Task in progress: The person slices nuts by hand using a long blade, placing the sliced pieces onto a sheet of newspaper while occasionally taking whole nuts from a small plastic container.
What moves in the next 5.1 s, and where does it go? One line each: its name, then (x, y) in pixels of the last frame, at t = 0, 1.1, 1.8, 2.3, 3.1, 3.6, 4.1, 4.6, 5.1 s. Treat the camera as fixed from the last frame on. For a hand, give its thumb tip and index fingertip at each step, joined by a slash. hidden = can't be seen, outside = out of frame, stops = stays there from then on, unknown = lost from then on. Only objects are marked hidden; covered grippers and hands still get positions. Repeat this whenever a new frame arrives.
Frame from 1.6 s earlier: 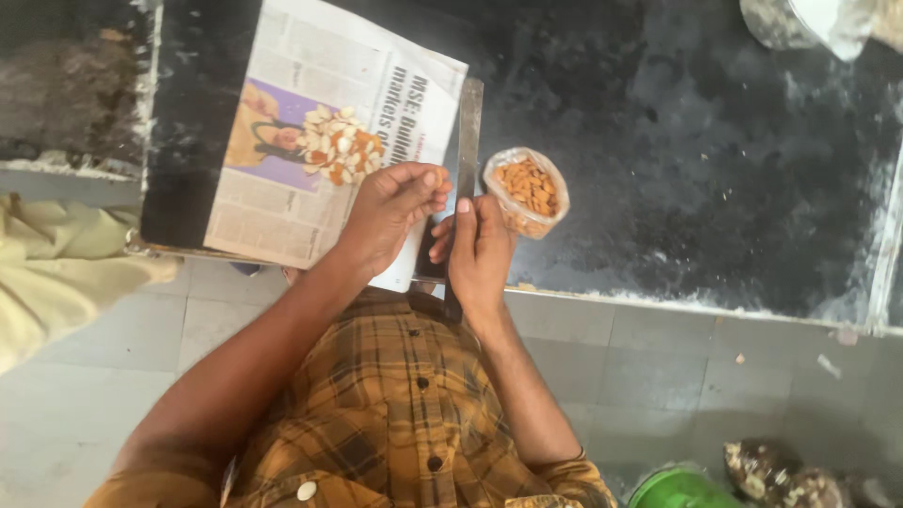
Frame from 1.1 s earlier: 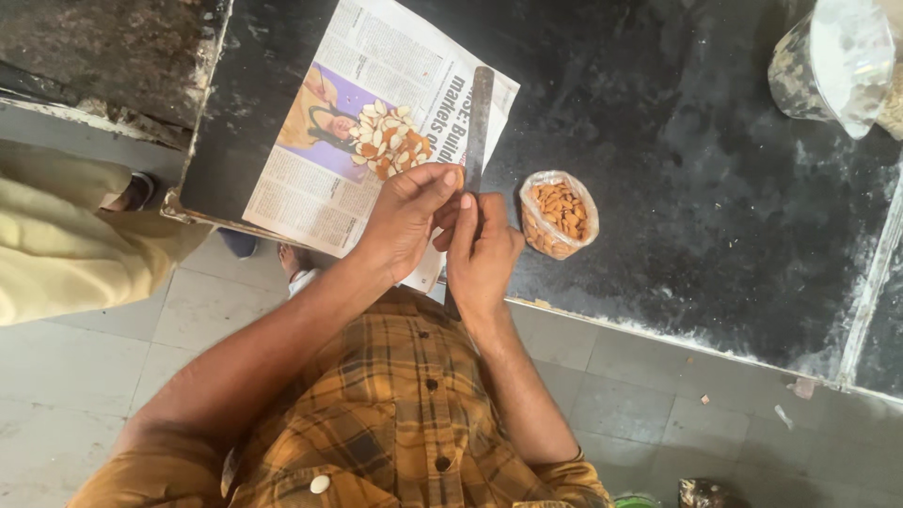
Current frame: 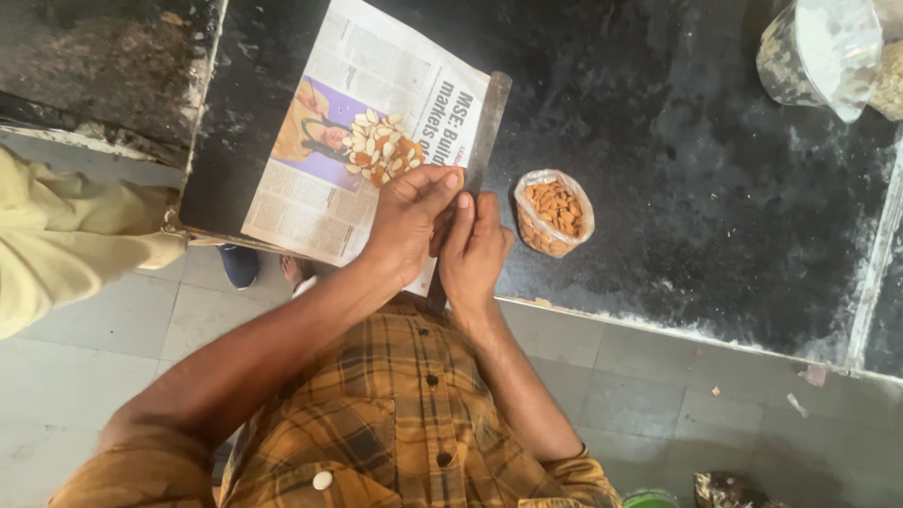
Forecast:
long metal blade with black handle: (470, 190) (478, 199) (593, 308) (597, 321) (584, 244) (519, 203) (466, 205) stops
almond: (461, 178) (415, 159) hidden hidden hidden hidden hidden hidden hidden
almond: hidden hidden hidden hidden (550, 222) (483, 202) (457, 181) stops
left hand: (452, 176)/(462, 180) (409, 166)/(407, 154) (542, 203)/(543, 205) (559, 217)/(565, 212) (540, 223)/(547, 222) (475, 201)/(486, 200) (449, 184)/(461, 187) stops
right hand: (462, 190)/(457, 213) (471, 193)/(467, 202) (596, 294)/(592, 307) (598, 308)/(591, 315) (563, 237)/(569, 247) (498, 203)/(503, 211) (465, 204)/(456, 220) stops

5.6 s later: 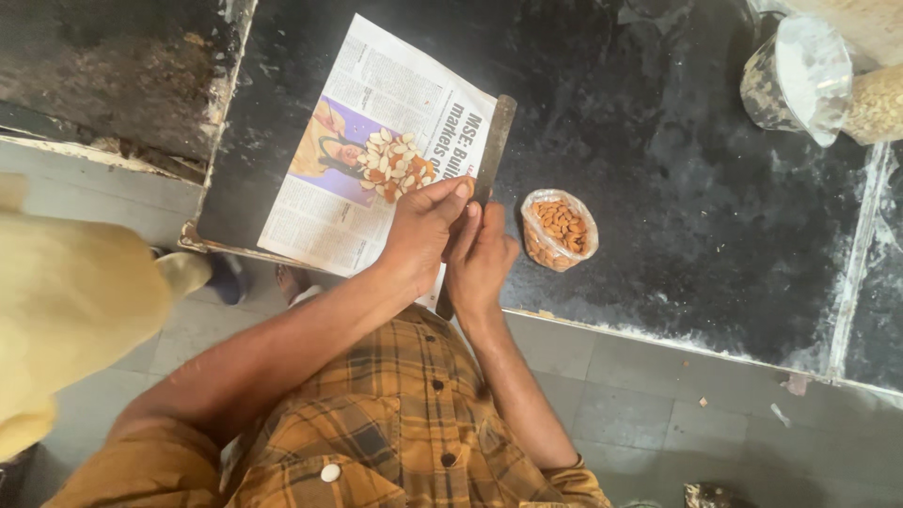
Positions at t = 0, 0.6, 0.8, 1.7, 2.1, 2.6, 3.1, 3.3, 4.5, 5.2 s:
long metal blade with black handle: (477, 206) (482, 195) (471, 199) (539, 267) (612, 310) (631, 335) (576, 269) (529, 261) (376, 290) (346, 285)
almond: hidden hidden hidden hidden hidden hidden hidden (504, 281) (335, 264) (318, 251)
left hand: (464, 191)/(480, 189) (478, 189)/(495, 195) (472, 182)/(486, 193) (361, 148)/(374, 128) (500, 222)/(506, 215) (548, 216)/(554, 212) (552, 270)/(555, 270) (505, 287)/(504, 276) (323, 277)/(350, 266) (307, 261)/(333, 256)
right hand: (471, 204)/(468, 219) (481, 198)/(471, 196) (470, 195)/(465, 186) (541, 253)/(532, 263) (624, 295)/(614, 302) (643, 314)/(634, 321) (557, 257)/(562, 261) (509, 260)/(519, 253) (371, 289)/(358, 294) (335, 286)/(341, 300)

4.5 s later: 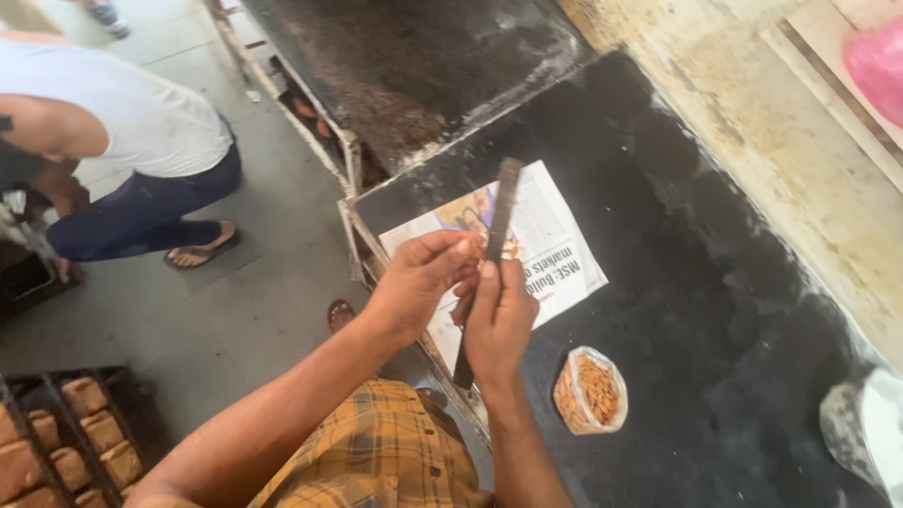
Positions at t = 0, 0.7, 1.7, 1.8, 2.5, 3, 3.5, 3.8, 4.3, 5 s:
long metal blade with black handle: (488, 272) (478, 253) (476, 241) (474, 241) (467, 242) (469, 240) (517, 302) (540, 382) (621, 477) (614, 499)
almond: (474, 243) (471, 229) (467, 223) (466, 222) (466, 223) (473, 220) (472, 258) (476, 266) hidden hidden
left hand: (464, 245)/(480, 251) (463, 230)/(476, 238) (460, 221)/(473, 226) (459, 220)/(472, 226) (460, 225)/(465, 234) (467, 223)/(474, 229) (474, 262)/(473, 259) (471, 265)/(480, 257) (552, 371)/(570, 368) (566, 381)/(581, 376)
right hand: (488, 267)/(474, 271) (474, 247)/(466, 264) (470, 237)/(460, 257) (469, 237)/(460, 256) (463, 235)/(455, 255) (470, 229)/(457, 251) (510, 281)/(508, 291) (539, 351)/(537, 361) (656, 470)/(632, 457) (647, 490)/(624, 479)

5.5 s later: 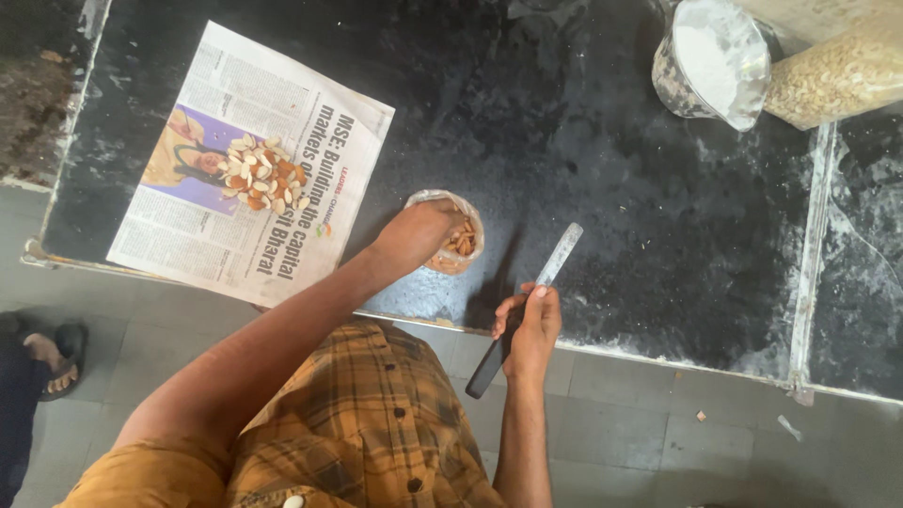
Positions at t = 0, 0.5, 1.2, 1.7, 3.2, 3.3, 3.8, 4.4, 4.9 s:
long metal blade with black handle: (525, 309) (437, 244) (308, 207) (298, 201) (310, 195) (306, 198) (310, 199) (461, 271) (534, 337)
almond: hidden (401, 237) (299, 175) (293, 172) (304, 163) (307, 169) (313, 169) (314, 154) hidden
left hand: (455, 234)/(461, 226) (392, 236)/(396, 233) (283, 176)/(307, 178) (278, 173)/(301, 175) (291, 169)/(308, 172) (297, 169)/(312, 172) (303, 176)/(317, 177) (313, 159)/(322, 147) (478, 227)/(490, 224)
right hand: (543, 287)/(524, 289) (408, 242)/(424, 235) (304, 198)/(304, 215) (287, 190)/(292, 207) (298, 182)/(301, 205) (296, 182)/(301, 207) (304, 185)/(306, 207) (465, 249)/(459, 262) (554, 317)/(544, 326)

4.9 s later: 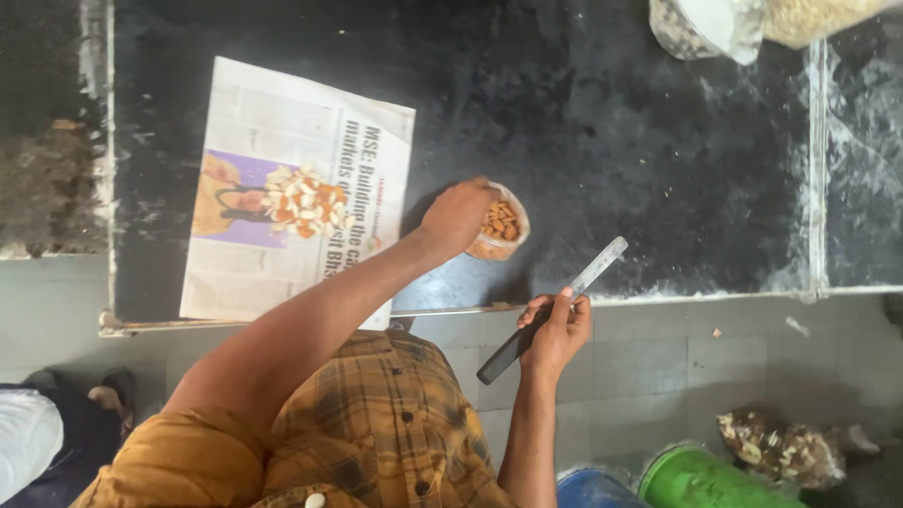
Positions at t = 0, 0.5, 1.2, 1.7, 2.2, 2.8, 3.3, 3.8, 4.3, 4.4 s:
long metal blade with black handle: (552, 309) (550, 302) (356, 230) (243, 268) (215, 279) (221, 265) (289, 254) (300, 234) (359, 226) (385, 236)
almond: hidden hidden (335, 190) (220, 231) (179, 237) (194, 220) (267, 212) (296, 188) (300, 187) (310, 198)
left hand: (480, 205)/(492, 199) (474, 196)/(483, 188) (321, 197)/(339, 192) (205, 237)/(234, 229) (167, 244)/(195, 238) (185, 221)/(207, 220) (256, 214)/(279, 215) (286, 196)/(301, 196) (310, 201)/(308, 189) (310, 203)/(307, 188)
right hand: (570, 286)/(561, 296) (567, 279)/(559, 292) (346, 213)/(343, 229) (226, 255)/(241, 277) (191, 260)/(206, 279) (197, 246)/(209, 264) (270, 227)/(276, 247) (288, 210)/(289, 232) (338, 203)/(346, 217) (361, 206)/(370, 220)

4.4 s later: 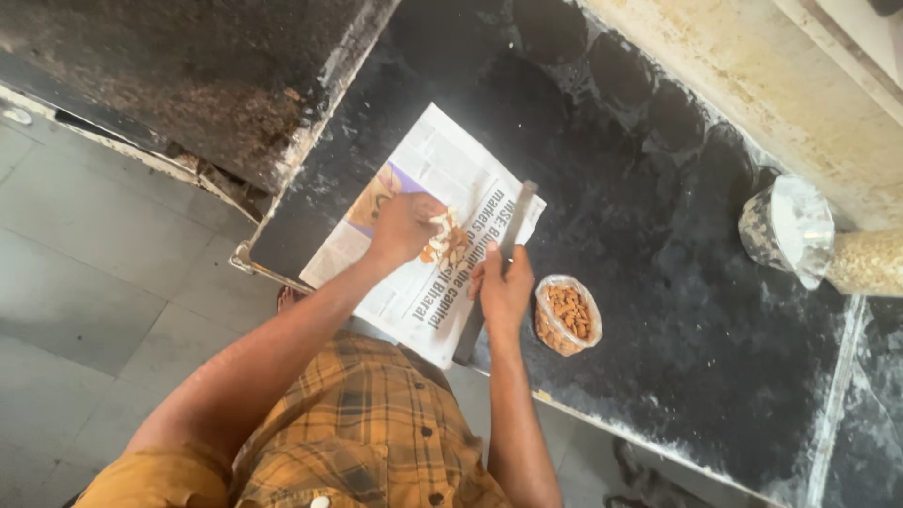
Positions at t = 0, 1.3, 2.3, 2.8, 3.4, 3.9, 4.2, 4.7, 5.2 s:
long metal blade with black handle: (497, 272) (582, 412) (477, 320) (471, 277) (476, 276) stops
almond: hidden hidden (460, 261) (460, 245) (467, 244) (469, 246) (471, 247) (473, 253) (478, 250)
left hand: (437, 223)/(440, 211) (560, 300)/(567, 293) (451, 262)/(457, 255) (452, 246)/(463, 249) (461, 246)/(469, 248) (463, 246)/(470, 246) (464, 247)/(470, 248) (466, 249)/(472, 254) (476, 251)/(479, 257)
right hand: (490, 242)/(488, 255) (597, 387)/(593, 384) (496, 280)/(473, 291) (472, 263)/(464, 274) (477, 262)/(470, 271) (481, 262)/(474, 273) stops

